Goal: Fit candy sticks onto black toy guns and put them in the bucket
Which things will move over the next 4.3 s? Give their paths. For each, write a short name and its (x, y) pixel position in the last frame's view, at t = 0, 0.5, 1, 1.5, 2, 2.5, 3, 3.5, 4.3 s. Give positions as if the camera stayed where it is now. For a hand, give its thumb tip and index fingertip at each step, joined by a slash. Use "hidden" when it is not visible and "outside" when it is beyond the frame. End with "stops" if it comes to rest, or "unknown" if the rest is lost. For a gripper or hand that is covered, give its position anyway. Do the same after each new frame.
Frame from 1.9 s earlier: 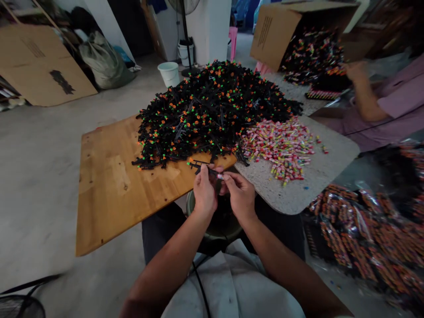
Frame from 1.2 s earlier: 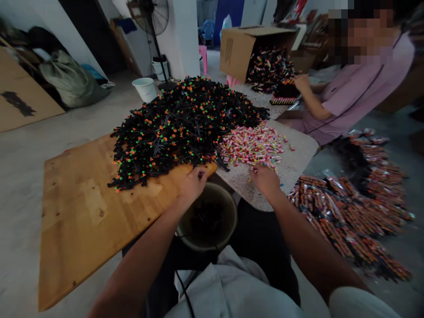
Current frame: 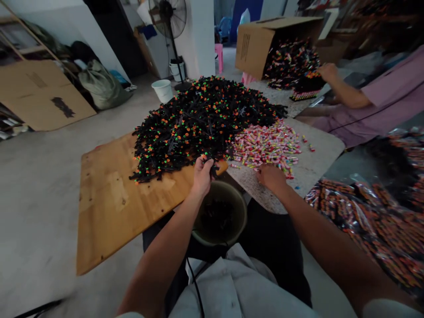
black toy gun: (210, 166) (205, 169) (204, 171) (204, 171) (204, 174) (205, 173) (203, 177) (212, 202) hidden
candy stick: (259, 170) (221, 183) (220, 183) (222, 181) (221, 183) (223, 182) (216, 188) (224, 210) hidden
left hand: (214, 160)/(210, 160) (207, 159)/(207, 163) (207, 159)/(206, 159) (208, 159)/(207, 161) (207, 162)/(205, 163) (208, 161)/(207, 163) (204, 166)/(204, 170) (193, 173)/(196, 176) (202, 148)/(200, 148)
right hand: (260, 173)/(262, 172) (221, 186)/(227, 187) (218, 187)/(219, 184) (224, 182)/(224, 180) (222, 188)/(222, 183) (224, 185)/(222, 183) (218, 191)/(218, 190) (232, 185)/(232, 190) (240, 157)/(241, 158)

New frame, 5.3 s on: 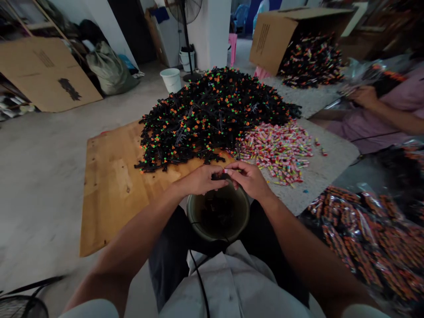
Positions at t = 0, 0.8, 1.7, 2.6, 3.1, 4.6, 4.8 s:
black toy gun: (218, 176) (220, 179) (220, 181) (217, 216) hidden hidden hidden
candy stick: (229, 171) (229, 175) (233, 178) (231, 217) hidden hidden hidden
black toy gun: (214, 158) (214, 158) (214, 158) (214, 158) (210, 158) (211, 168) (214, 177)
candy stick: hidden hidden hidden hidden (243, 160) (224, 184) (225, 190)
left hand: (229, 184)/(226, 182) (230, 188)/(224, 189) (230, 189)/(222, 190) (220, 185)/(218, 184) (210, 165)/(204, 160) (222, 171)/(218, 177) (223, 183)/(223, 187)
right hand: (227, 171)/(225, 171) (227, 175)/(224, 173) (231, 179)/(228, 177) (235, 186)/(233, 189) (243, 161)/(244, 159) (223, 181)/(220, 187) (226, 189)/(225, 194)

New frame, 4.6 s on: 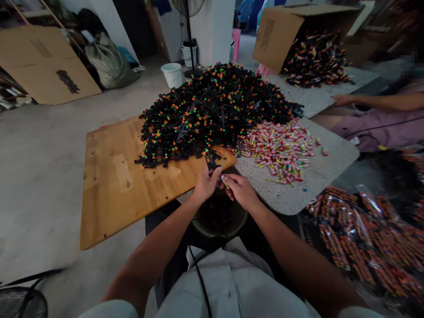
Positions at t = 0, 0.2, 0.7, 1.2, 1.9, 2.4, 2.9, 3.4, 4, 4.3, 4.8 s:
black toy gun: (212, 165) (214, 174) (222, 200) hidden hidden hidden hidden hidden hidden hidden hidden
candy stick: (224, 181) (226, 187) (238, 202) hidden hidden hidden hidden hidden hidden hidden hidden
black toy gun: hidden (213, 155) (213, 155) (213, 155) (222, 166) (222, 168) (223, 170) (222, 184) hidden hidden hidden
candy stick: hidden hidden hidden (260, 158) (237, 163) (238, 165) (237, 164) (232, 178) hidden hidden hidden
black toy gun: hidden hidden hidden hidden hidden hidden hidden hidden (198, 149) (197, 150) (208, 159)
candy stick: hidden hidden hidden hidden hidden hidden hidden hidden hidden (256, 163) (221, 170)
left hand: (223, 168)/(218, 174) (223, 180)/(223, 185) (219, 189)/(210, 194) (214, 158)/(219, 155) (230, 167)/(228, 166) (230, 170)/(230, 170) (228, 173)/(232, 173) (224, 188)/(227, 186) (204, 152)/(200, 148) (202, 154)/(199, 155) (210, 155)/(207, 155)
right hand: (223, 178)/(220, 184) (226, 186)/(225, 191) (248, 177)/(245, 181) (258, 160)/(262, 160) (233, 163)/(235, 163) (231, 166)/(234, 167) (229, 165)/(235, 168) (226, 176)/(231, 183) (259, 163)/(265, 164) (258, 166)/(260, 166) (219, 173)/(221, 173)

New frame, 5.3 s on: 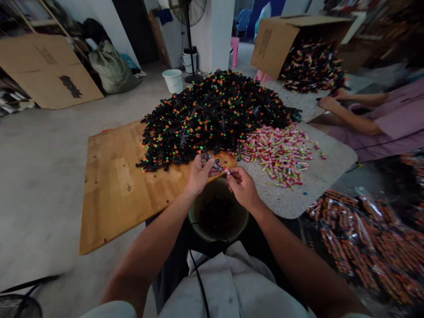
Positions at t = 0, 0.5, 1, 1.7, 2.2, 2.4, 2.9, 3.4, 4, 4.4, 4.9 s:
candy stick: (227, 172) (228, 174) (221, 183) hidden hidden hidden hidden hidden hidden hidden hidden
black toy gun: hidden hidden hidden (213, 150) (209, 156) (210, 161) (214, 174) (214, 175) (211, 181) (209, 187) (217, 197)
candy stick: hidden hidden hidden hidden (236, 169) (234, 166) (226, 167) (227, 167) (226, 171) (225, 178) (229, 192)
left hand: (216, 157)/(210, 159) (216, 158)/(210, 160) (216, 164)/(212, 166) (219, 152)/(216, 150) (214, 161)/(212, 158) (217, 168)/(216, 166) (223, 176)/(221, 180) (221, 180)/(224, 171) (222, 181)/(224, 178) (220, 186)/(225, 186) (225, 198)/(227, 200)
right hand: (227, 175)/(227, 173) (227, 175)/(227, 177) (220, 186)/(220, 186) (245, 160)/(245, 156) (236, 168)/(239, 170) (233, 165)/(236, 165) (224, 168)/(224, 167) (226, 167)/(225, 166) (227, 173)/(223, 170) (229, 180)/(222, 179) (234, 194)/(225, 193)

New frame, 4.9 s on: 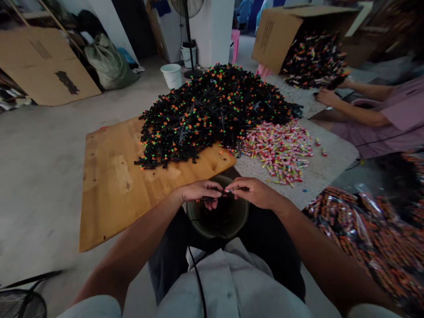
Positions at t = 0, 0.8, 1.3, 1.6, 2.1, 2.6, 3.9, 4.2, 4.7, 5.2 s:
black toy gun: hidden (196, 155) (200, 154) (204, 156) (202, 162) (206, 165) (212, 162) (212, 162) hidden hidden
candy stick: hidden hidden hidden (254, 159) (222, 174) (224, 171) (227, 175) (225, 179) hidden hidden
left hand: (224, 195)/(226, 198) (200, 160)/(194, 159) (196, 153)/(192, 159) (211, 152)/(198, 157) (206, 158)/(207, 161) (214, 165)/(213, 164) (223, 173)/(224, 170) (225, 174)/(226, 174) (193, 169)/(196, 169) (187, 165)/(188, 163)
right hand: (233, 192)/(224, 191) (249, 156)/(256, 154) (255, 161)/(261, 156) (254, 161)/(260, 158) (222, 176)/(222, 177) (224, 172)/(224, 173) (230, 178)/(233, 181) (228, 182)/(229, 183) (257, 172)/(254, 173) (262, 165)/(263, 164)

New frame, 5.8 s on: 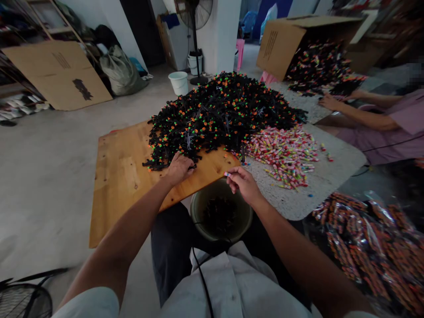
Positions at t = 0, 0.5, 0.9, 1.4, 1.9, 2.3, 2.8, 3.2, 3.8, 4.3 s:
black toy gun: (190, 164) (210, 179) (212, 181) (214, 183) (217, 190) hidden hidden hidden hidden hidden
candy stick: (228, 175) (223, 175) (225, 176) (227, 180) (227, 192) hidden hidden hidden hidden hidden
black toy gun: hidden hidden hidden hidden hidden (188, 160) (189, 166) (198, 170) (213, 181) (214, 184)
candy stick: hidden hidden hidden hidden hidden (269, 172) (269, 173) (229, 178) (224, 177) (224, 181)
left hand: (191, 169)/(192, 168) (213, 183)/(218, 176) (215, 184)/(220, 166) (219, 187)/(224, 170) (226, 200)/(225, 195) (189, 166)/(189, 161) (189, 172)/(187, 169) (196, 176)/(195, 171) (216, 192)/(221, 187) (222, 193)/(219, 194)
right hand: (227, 175)/(229, 174) (224, 174)/(223, 174) (225, 175)/(224, 175) (228, 181)/(226, 180) (226, 193)/(225, 194) (272, 174)/(273, 172) (265, 176)/(265, 174) (228, 177)/(229, 178) (224, 177)/(224, 176) (225, 180)/(223, 181)

